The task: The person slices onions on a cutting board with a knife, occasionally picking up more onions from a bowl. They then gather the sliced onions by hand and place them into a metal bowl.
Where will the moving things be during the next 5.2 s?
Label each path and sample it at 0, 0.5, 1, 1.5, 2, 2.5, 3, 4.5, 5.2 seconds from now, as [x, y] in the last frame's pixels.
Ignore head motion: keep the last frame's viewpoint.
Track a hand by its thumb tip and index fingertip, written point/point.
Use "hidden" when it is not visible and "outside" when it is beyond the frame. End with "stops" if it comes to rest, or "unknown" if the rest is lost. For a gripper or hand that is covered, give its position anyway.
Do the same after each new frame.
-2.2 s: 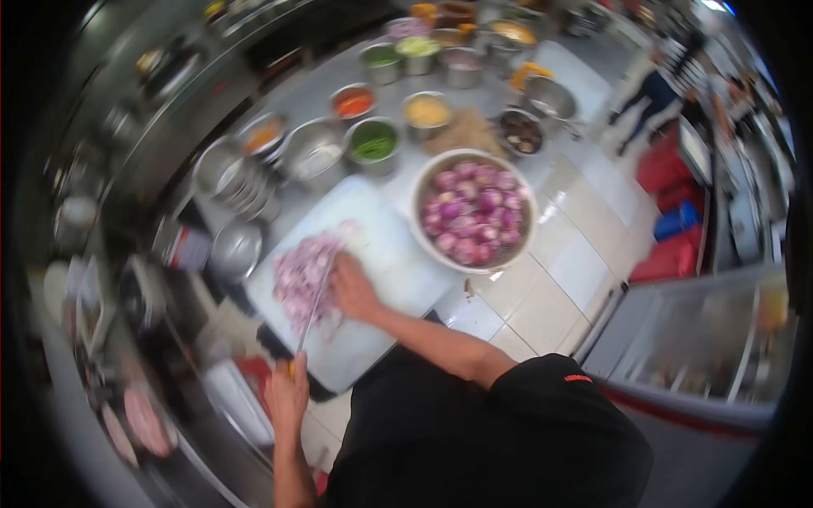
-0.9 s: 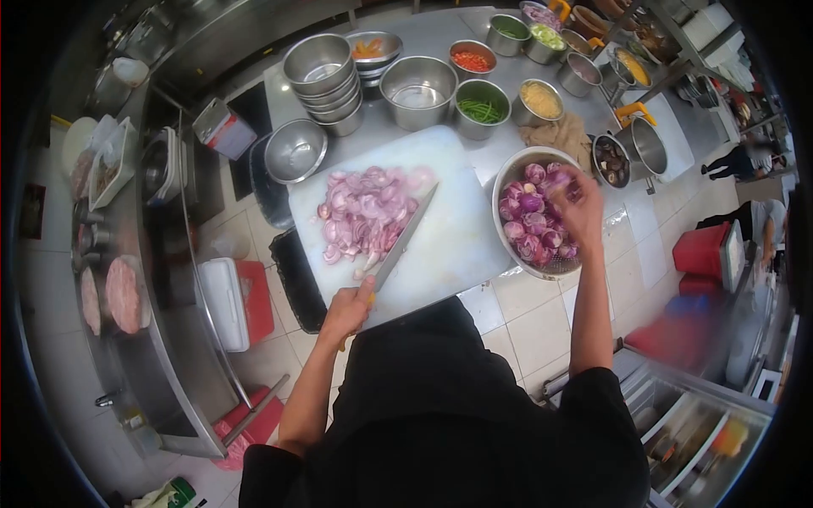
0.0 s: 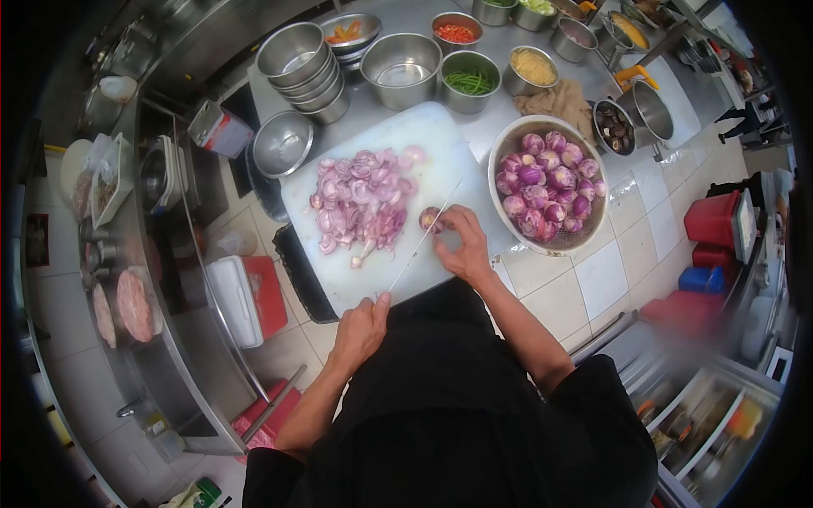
yellow-handled kitchen knife: [412, 258] [408, 257] [421, 240] [372, 255] [391, 262] [390, 258] [389, 260] [400, 251] [396, 248]
peeled red onion: [432, 220] [431, 220] [416, 211] [419, 222] [422, 232] [417, 229] stops
red onion half: hidden hidden [440, 225] [467, 205] stops
left hand: [384, 291]/[373, 313] [378, 294]/[370, 318] [392, 273]/[383, 296] [348, 294]/[351, 319] [365, 301]/[360, 325] [364, 297]/[355, 318] [360, 300]/[351, 322] [375, 289]/[364, 308] [370, 287]/[360, 308]
right hand: [438, 234]/[442, 214] [437, 226]/[438, 210] [435, 232]/[439, 213] [416, 231]/[415, 213] [422, 240]/[422, 223] [418, 231]/[417, 216] [418, 230]/[419, 217] stops

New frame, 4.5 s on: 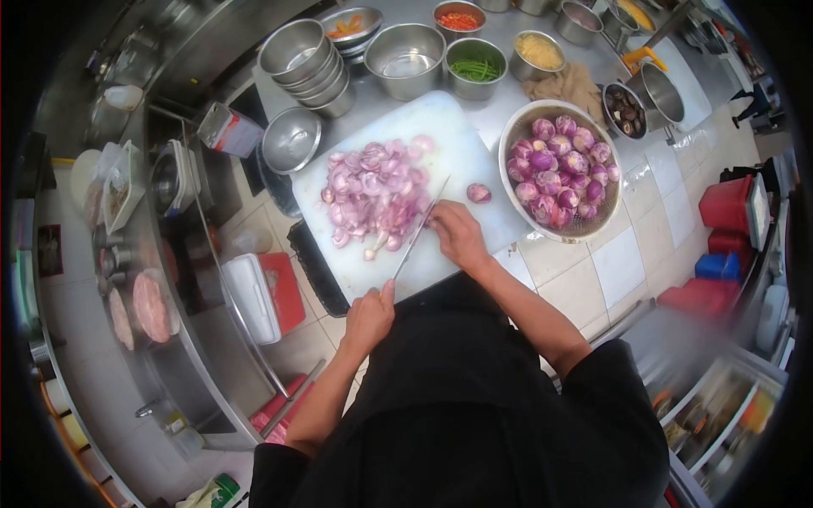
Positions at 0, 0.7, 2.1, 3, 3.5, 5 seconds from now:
yellow-handled kitchen knife: [413, 243] [408, 240] [410, 239] [408, 260] [415, 243] [415, 250]
red onion half: [479, 193] [479, 193] [451, 213] [437, 221] stops
left hand: [388, 282]/[378, 301] [383, 279]/[375, 300] [383, 279]/[378, 301] [385, 298]/[375, 319] [390, 282]/[381, 304] [387, 288]/[377, 312]
right hand: [435, 220]/[435, 210] [436, 219]/[434, 209] [451, 222]/[454, 200] [441, 220]/[441, 211] stops

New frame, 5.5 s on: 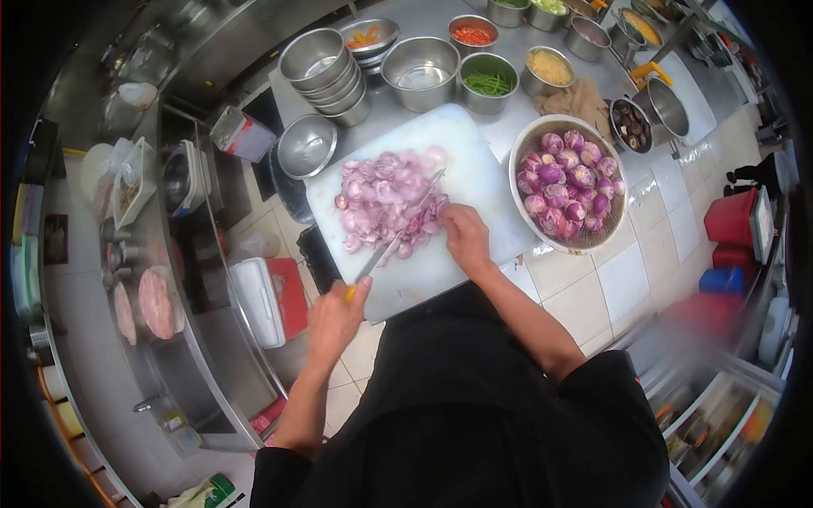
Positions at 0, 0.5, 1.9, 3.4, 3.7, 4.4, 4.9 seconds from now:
yellow-handled kitchen knife: [385, 249] [335, 268] [389, 258] [431, 252] [432, 265] [418, 241] [400, 262]
peeled red onion: hidden hidden [621, 194] [451, 235] [449, 236] [472, 231] [451, 250]
left hand: [368, 279]/[344, 298] [326, 295]/[298, 305] [368, 295]/[366, 323] [401, 290]/[393, 317] [401, 300]/[388, 323] [391, 286]/[389, 309] [375, 301]/[377, 326]
right hand: [447, 221]/[441, 212] [388, 225]/[386, 200] [621, 204]/[618, 178] [452, 246]/[457, 229] [453, 244]/[457, 229] [471, 212]/[474, 193] [462, 249]/[457, 240]

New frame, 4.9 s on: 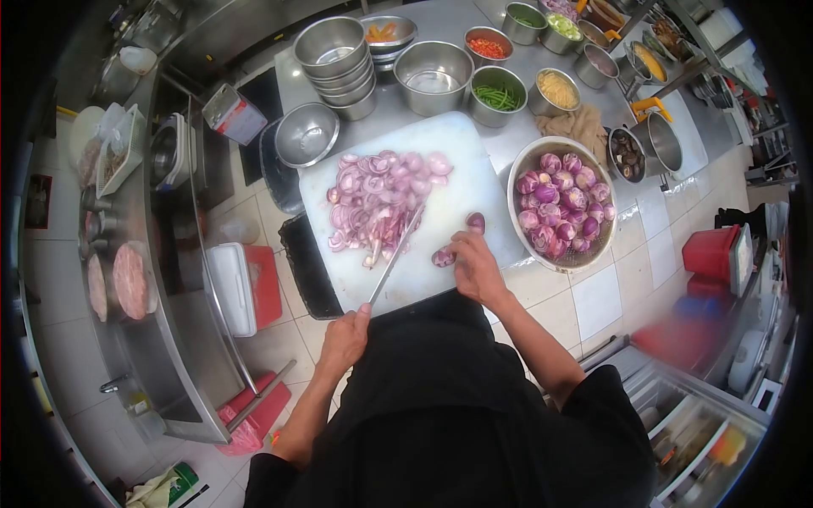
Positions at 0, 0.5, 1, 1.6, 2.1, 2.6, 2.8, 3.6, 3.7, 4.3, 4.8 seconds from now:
yellow-handled kitchen knife: [390, 263] [401, 268] [402, 269] [407, 261] [404, 265] [407, 268] [413, 256] [412, 262] [417, 254] [413, 254] [410, 257]
peeled red onion: [443, 257] [431, 239] [431, 239] [431, 239] [431, 239] [433, 238] [434, 239] [432, 240] [434, 239] hidden hidden
red onion half: [475, 222] [475, 222] [475, 222] [475, 222] [475, 222] [475, 222] [475, 222] [475, 222] [475, 222] [446, 231] [443, 231]
left hand: [362, 300]/[360, 326] [369, 305]/[359, 328] [371, 308]/[361, 330] [377, 298]/[366, 320] [375, 299]/[364, 322] [380, 304]/[367, 326] [384, 290]/[372, 311] [382, 297]/[369, 319] [388, 287]/[375, 309] [380, 289]/[370, 314] [381, 292]/[369, 313]
right hand: [454, 257]/[450, 247] [436, 240]/[433, 228] [435, 240]/[433, 227] [435, 241]/[435, 231] [436, 239]/[437, 230] [438, 239]/[438, 232] [437, 239]/[437, 232] [440, 239]/[440, 233] [440, 240]/[439, 234] [442, 235]/[447, 222] [439, 234]/[443, 222]

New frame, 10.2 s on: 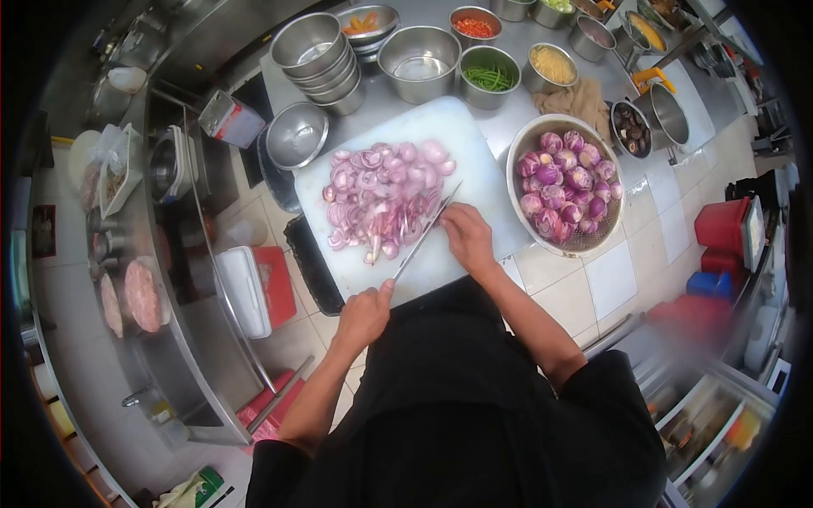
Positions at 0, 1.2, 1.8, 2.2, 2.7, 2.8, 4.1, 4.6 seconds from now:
yellow-handled kitchen knife: [419, 243] [355, 264] [409, 230] [412, 237] [425, 253] [428, 259] [389, 242] [404, 266]
peeled red onion: hidden hidden [560, 189] [462, 226] [455, 224] [455, 222] [444, 212] [447, 228]
left hand: [387, 280]/[377, 304] [326, 302]/[319, 323] [383, 256]/[383, 292] [384, 271]/[381, 299] [396, 287]/[385, 308] [400, 290]/[387, 311] [361, 290]/[365, 315] [376, 304]/[371, 327]
right hand: [444, 219]/[445, 211] [533, 180]/[545, 161] [548, 201]/[565, 180] [460, 236]/[467, 210] [456, 234]/[463, 209] [454, 233]/[461, 216] [449, 212]/[444, 195] [447, 231]/[450, 217]

